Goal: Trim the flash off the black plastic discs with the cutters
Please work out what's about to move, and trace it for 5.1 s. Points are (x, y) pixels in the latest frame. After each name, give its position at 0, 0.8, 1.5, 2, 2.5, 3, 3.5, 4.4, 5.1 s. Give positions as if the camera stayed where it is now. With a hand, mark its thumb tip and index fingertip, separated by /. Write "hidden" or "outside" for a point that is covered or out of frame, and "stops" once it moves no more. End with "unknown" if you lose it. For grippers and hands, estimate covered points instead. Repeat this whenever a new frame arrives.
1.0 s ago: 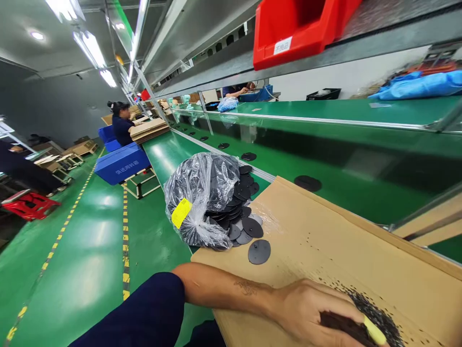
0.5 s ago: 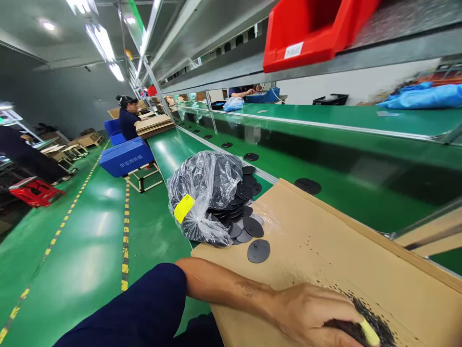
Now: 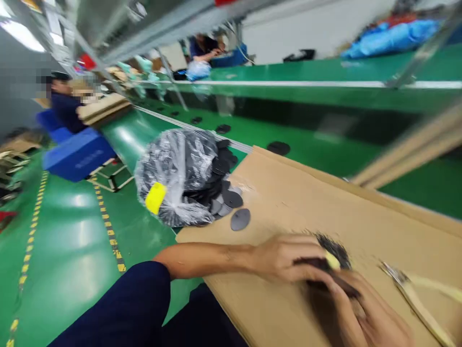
yellow-handled cutters: (411, 287) (411, 287) (411, 287) (411, 287) (411, 287) (409, 300) (369, 302) (370, 313) (378, 310)
black disc with curved piece attached: (325, 273) (322, 284) (323, 285) (328, 286) (314, 305) (306, 261) (308, 265) (316, 275) (320, 278)
left hand: (333, 283)/(326, 265) (337, 295)/(327, 279) (336, 304)/(339, 285) (328, 283)/(337, 287) (336, 300)/(329, 301) (323, 270)/(318, 255) (325, 276)/(323, 264) (327, 286)/(329, 274) (331, 292)/(334, 280)
right hand: (321, 283)/(314, 278) (320, 284)/(316, 280) (322, 288)/(317, 283) (336, 291)/(339, 293) (332, 308)/(332, 306) (384, 299)/(398, 273) (347, 294)/(343, 272) (344, 305)/(353, 281) (356, 303)/(359, 286)

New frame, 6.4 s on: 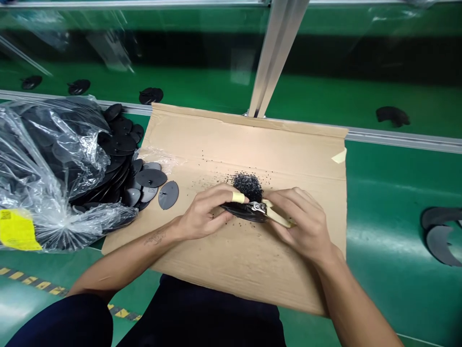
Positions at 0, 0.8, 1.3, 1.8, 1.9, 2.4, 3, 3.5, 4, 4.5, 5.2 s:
yellow-handled cutters: (271, 212) (271, 214) (271, 216) (285, 193) (288, 190) (297, 194) (300, 200) (298, 189) stops
black disc with curved piece attached: (243, 211) (244, 213) (245, 215) (241, 183) (235, 164) (221, 97) (216, 107) (205, 94) stops
black plastic disc: (168, 195) (168, 195) (168, 195) (168, 195) (168, 195) (168, 195) (168, 195) (168, 195) (179, 189) (212, 149) (211, 167)
curved black plastic piece: (393, 115) (393, 115) (393, 115) (393, 115) (393, 115) (393, 115) (393, 115) (407, 87) (415, 71) (235, 170) (178, 192)
left hand: (235, 208)/(249, 200) (239, 210)/(249, 203) (238, 211)/(251, 202) (232, 178)/(239, 176) (225, 154)/(232, 159) (227, 96)/(225, 88) (219, 105)/(219, 101) (148, 170)/(151, 169) (174, 186)/(178, 190) (203, 139)/(224, 141) (217, 171)/(220, 153)
right hand: (264, 208)/(260, 197) (264, 207)/(260, 199) (265, 208)/(258, 202) (275, 193)/(277, 181) (277, 189)/(281, 178) (288, 187)/(288, 183) (285, 197)/(278, 187) unknown

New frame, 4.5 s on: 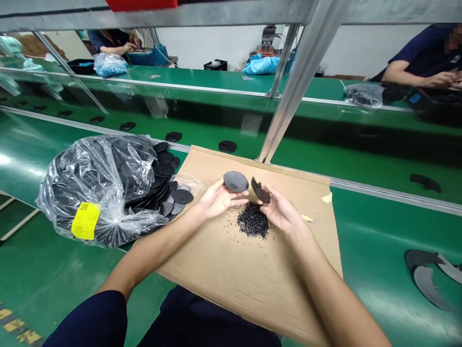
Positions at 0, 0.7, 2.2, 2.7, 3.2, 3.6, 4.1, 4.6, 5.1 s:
black plastic disc: (235, 181) (233, 193) (234, 192) (238, 195) (239, 199) (230, 198) (233, 201) (232, 200) (233, 204)
curved black plastic piece: (260, 191) (248, 204) hidden hidden (252, 208) (249, 206) (247, 207) stops
left hand: (230, 174)/(242, 177) (236, 196)/(239, 184) (238, 189)/(246, 179) (242, 196)/(248, 183) (243, 202)/(251, 190) (240, 201)/(241, 194) (240, 205)/(240, 194) (241, 209)/(242, 193) (243, 210)/(240, 199)
right hand: (262, 184)/(264, 189) (242, 198)/(243, 197) unknown

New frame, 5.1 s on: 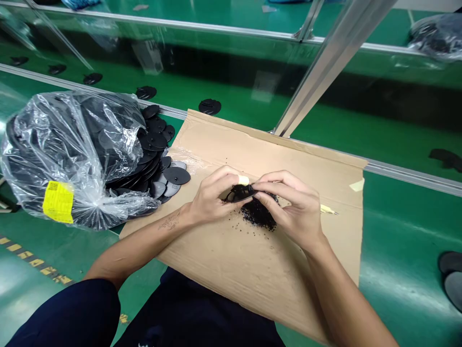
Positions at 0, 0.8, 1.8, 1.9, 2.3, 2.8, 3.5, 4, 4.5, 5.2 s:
yellow-handled cutters: (325, 208) (325, 208) (286, 200) (285, 199) (281, 199) (284, 199) (276, 208) (294, 200) (285, 202) (286, 202)
black plastic disc: (240, 193) (240, 189) (244, 192) (244, 193) (241, 195) (245, 198) (248, 196) (253, 199) (252, 202) (253, 203)
curved black plastic piece: (256, 194) (261, 193) (259, 198) (258, 198) (255, 199) (260, 199) (259, 198) (266, 202) (266, 206) (267, 208)
left hand: (254, 201)/(250, 185) (253, 192)/(253, 182) (253, 196)/(255, 187) (253, 196)/(255, 186) (254, 197)/(253, 185) (256, 203)/(261, 188) (254, 202)/(255, 188) (251, 200)/(261, 190) stops
right hand: (257, 190)/(250, 187) (259, 195)/(256, 186) (274, 203)/(272, 188) (273, 204)/(272, 188) (273, 200)/(274, 190) (276, 198)/(278, 192) (274, 201)/(265, 198) (294, 198)/(286, 188) (291, 196)/(280, 190) (296, 190)/(289, 194)

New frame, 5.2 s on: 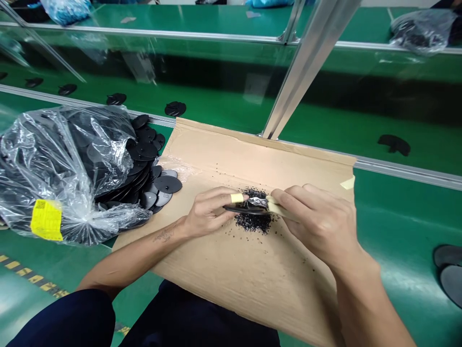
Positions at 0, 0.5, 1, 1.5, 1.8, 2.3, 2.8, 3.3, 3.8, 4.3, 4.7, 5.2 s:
yellow-handled cutters: (273, 205) (268, 203) (260, 223) (258, 234) (312, 211) (312, 205) (313, 201) (316, 211) stops
black plastic disc: (243, 207) (243, 215) (243, 218) (241, 236) (241, 202) (254, 97) (237, 103) (217, 111) stops
curved black plastic piece: (256, 211) (256, 218) (253, 230) (253, 205) (254, 190) (258, 95) (241, 102) (220, 110) stops
black plastic disc: (167, 184) (167, 184) (167, 184) (167, 184) (167, 184) (167, 184) (167, 184) (167, 184) (168, 185) (232, 178) (258, 214) (250, 219)
curved black plastic piece: (394, 144) (394, 144) (394, 144) (394, 144) (394, 144) (394, 144) (394, 144) (383, 143) (348, 158) (306, 176) (273, 222) (265, 228)
left hand: (237, 206)/(249, 196) (238, 209)/(250, 203) (238, 212)/(247, 208) (246, 222)/(246, 222) (244, 189)/(244, 190) (246, 94)/(245, 93) unknown
right hand: (282, 193)/(275, 197) (287, 194)/(271, 195) (260, 219)/(254, 207) (264, 224)/(254, 218) (296, 215)/(299, 200) unknown

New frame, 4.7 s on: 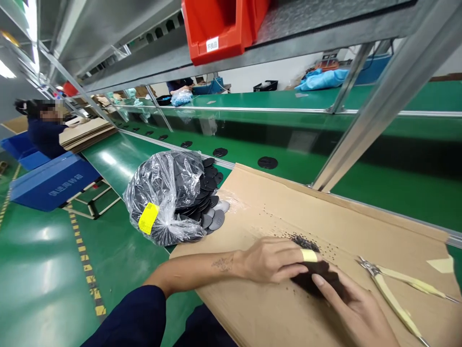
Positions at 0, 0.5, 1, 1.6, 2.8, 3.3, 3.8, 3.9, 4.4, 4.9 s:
yellow-handled cutters: (390, 287) (390, 287) (390, 287) (390, 287) (390, 287) (390, 287) (390, 287) (390, 287) (390, 287) (371, 281)
black plastic disc: (307, 267) (300, 270) (305, 277) (306, 276) (300, 286) (298, 287) (301, 288) (298, 286) (302, 281) (291, 263)
curved black plastic piece: (325, 281) (340, 292) (348, 299) (353, 288) (338, 272) (339, 273) (345, 277) (349, 275) (355, 278) (332, 265)
left hand: (305, 269)/(316, 257) (298, 270)/(308, 251) (299, 274)/(312, 257) (300, 275)/(315, 256) (306, 289)/(315, 281) (306, 293)/(315, 285) (309, 301)/(318, 289) (310, 309)/(321, 289) (306, 284)/(317, 279) (299, 267)/(301, 256)
right hand: (309, 273)/(302, 257) (312, 276)/(299, 268) (306, 277)/(301, 278) (310, 278)/(305, 273) (306, 294)/(297, 282) (309, 294)/(299, 285) (307, 296)/(298, 288) (308, 297)/(298, 290) (308, 289)/(302, 287) (367, 285)/(369, 272)

